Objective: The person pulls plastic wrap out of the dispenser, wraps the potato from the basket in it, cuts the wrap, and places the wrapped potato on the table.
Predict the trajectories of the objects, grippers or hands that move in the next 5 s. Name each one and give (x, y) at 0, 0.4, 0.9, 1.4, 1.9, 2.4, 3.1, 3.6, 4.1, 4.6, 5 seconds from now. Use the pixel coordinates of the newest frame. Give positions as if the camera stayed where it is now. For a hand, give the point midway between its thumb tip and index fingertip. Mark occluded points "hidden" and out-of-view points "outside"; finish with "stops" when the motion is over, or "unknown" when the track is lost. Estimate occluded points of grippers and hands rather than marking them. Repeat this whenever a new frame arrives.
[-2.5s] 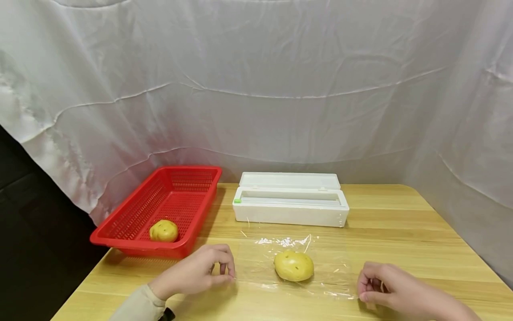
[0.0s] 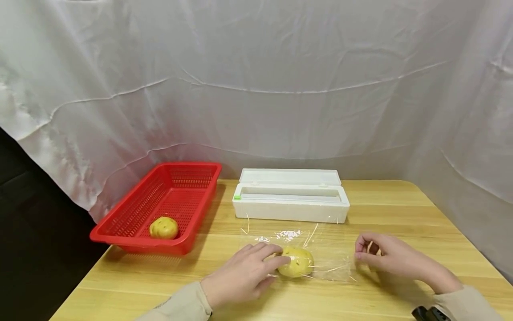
yellow potato: (294, 262) (294, 263) (293, 258) (292, 249) (293, 250) (292, 250) (292, 248) (292, 244) (291, 239) (291, 237) (289, 234)
clear plastic wrap sheet: (295, 253) (295, 252) (293, 248) (292, 242) (293, 240) (292, 240) (292, 239) (292, 236) (292, 232) stops
left hand: (284, 269) (284, 270) (284, 262) (285, 252) (286, 251) (286, 253) (287, 248) (287, 243) (287, 242) (287, 240) (284, 234)
right hand: (356, 256) (316, 273) (307, 265) (304, 251) (301, 249) (300, 248) (300, 243) (299, 237) (299, 233) (299, 227) (296, 231)

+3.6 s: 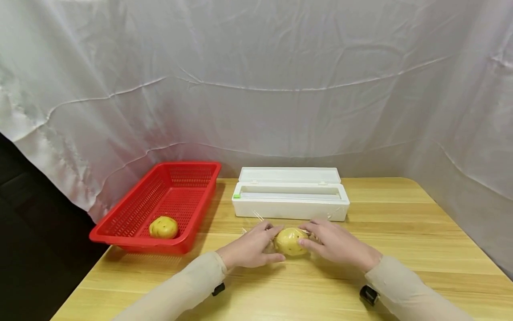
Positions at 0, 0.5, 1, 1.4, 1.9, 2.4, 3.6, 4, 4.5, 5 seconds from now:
yellow potato: (292, 243) (291, 238) (291, 236) (289, 233) (289, 230) (288, 229) stops
clear plastic wrap sheet: (292, 235) (291, 231) (291, 228) (289, 227) stops
left hand: (287, 242) (287, 241) (287, 238) (283, 232) (283, 229) (281, 229) (279, 229) stops
right hand: (299, 235) (299, 231) (299, 225) (296, 230) (296, 227) (295, 226) (292, 225) stops

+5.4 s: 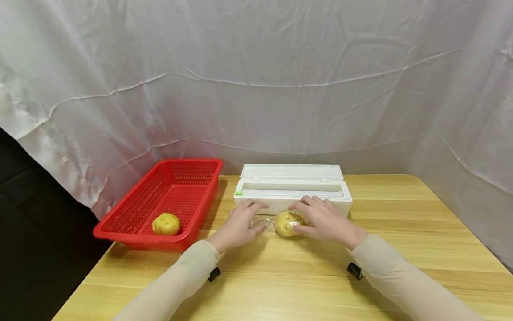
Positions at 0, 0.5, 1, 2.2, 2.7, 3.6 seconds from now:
clear plastic wrap sheet: (288, 223) (261, 226) stops
left hand: (269, 216) (247, 193) stops
right hand: (291, 219) (280, 203) (264, 193) (242, 194) (243, 195) (250, 196)

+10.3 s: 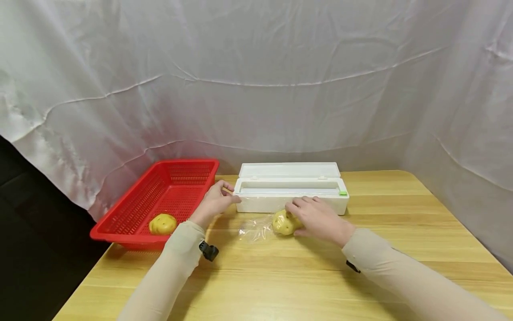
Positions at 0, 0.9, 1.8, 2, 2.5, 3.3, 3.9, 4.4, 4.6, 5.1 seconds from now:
yellow potato: (286, 223) (284, 221) (285, 241) (285, 243) (287, 238) (288, 232) (289, 233) (291, 235) (291, 236) (287, 240)
clear plastic wrap sheet: (281, 226) (283, 222) (286, 241) (286, 242) (291, 241) (293, 236) (298, 244) (293, 251) (293, 251) (290, 256)
left hand: (238, 196) (278, 224) (280, 242) (279, 243) (279, 231) (282, 223) (276, 215) (286, 234) (287, 237) (280, 240)
right hand: (292, 224) (291, 222) (291, 239) (290, 239) (295, 229) (295, 229) (298, 234) (303, 240) (303, 241) (300, 244)

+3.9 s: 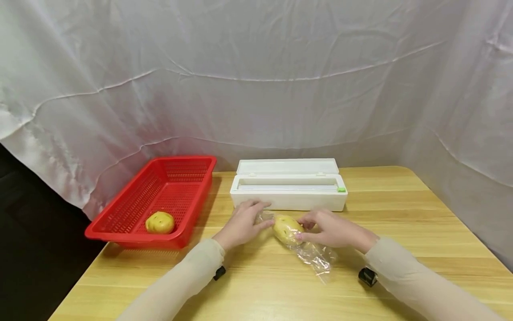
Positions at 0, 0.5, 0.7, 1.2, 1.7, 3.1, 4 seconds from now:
clear plastic wrap sheet: (297, 241) (292, 248) (292, 248) (289, 253) (289, 253) (289, 252) (288, 246)
left hand: (275, 212) (284, 231) (285, 234) (278, 237) (281, 271) (285, 290) (288, 267)
right hand: (296, 231) (302, 237) (302, 238) (298, 241) (300, 241) (306, 282) (299, 269)

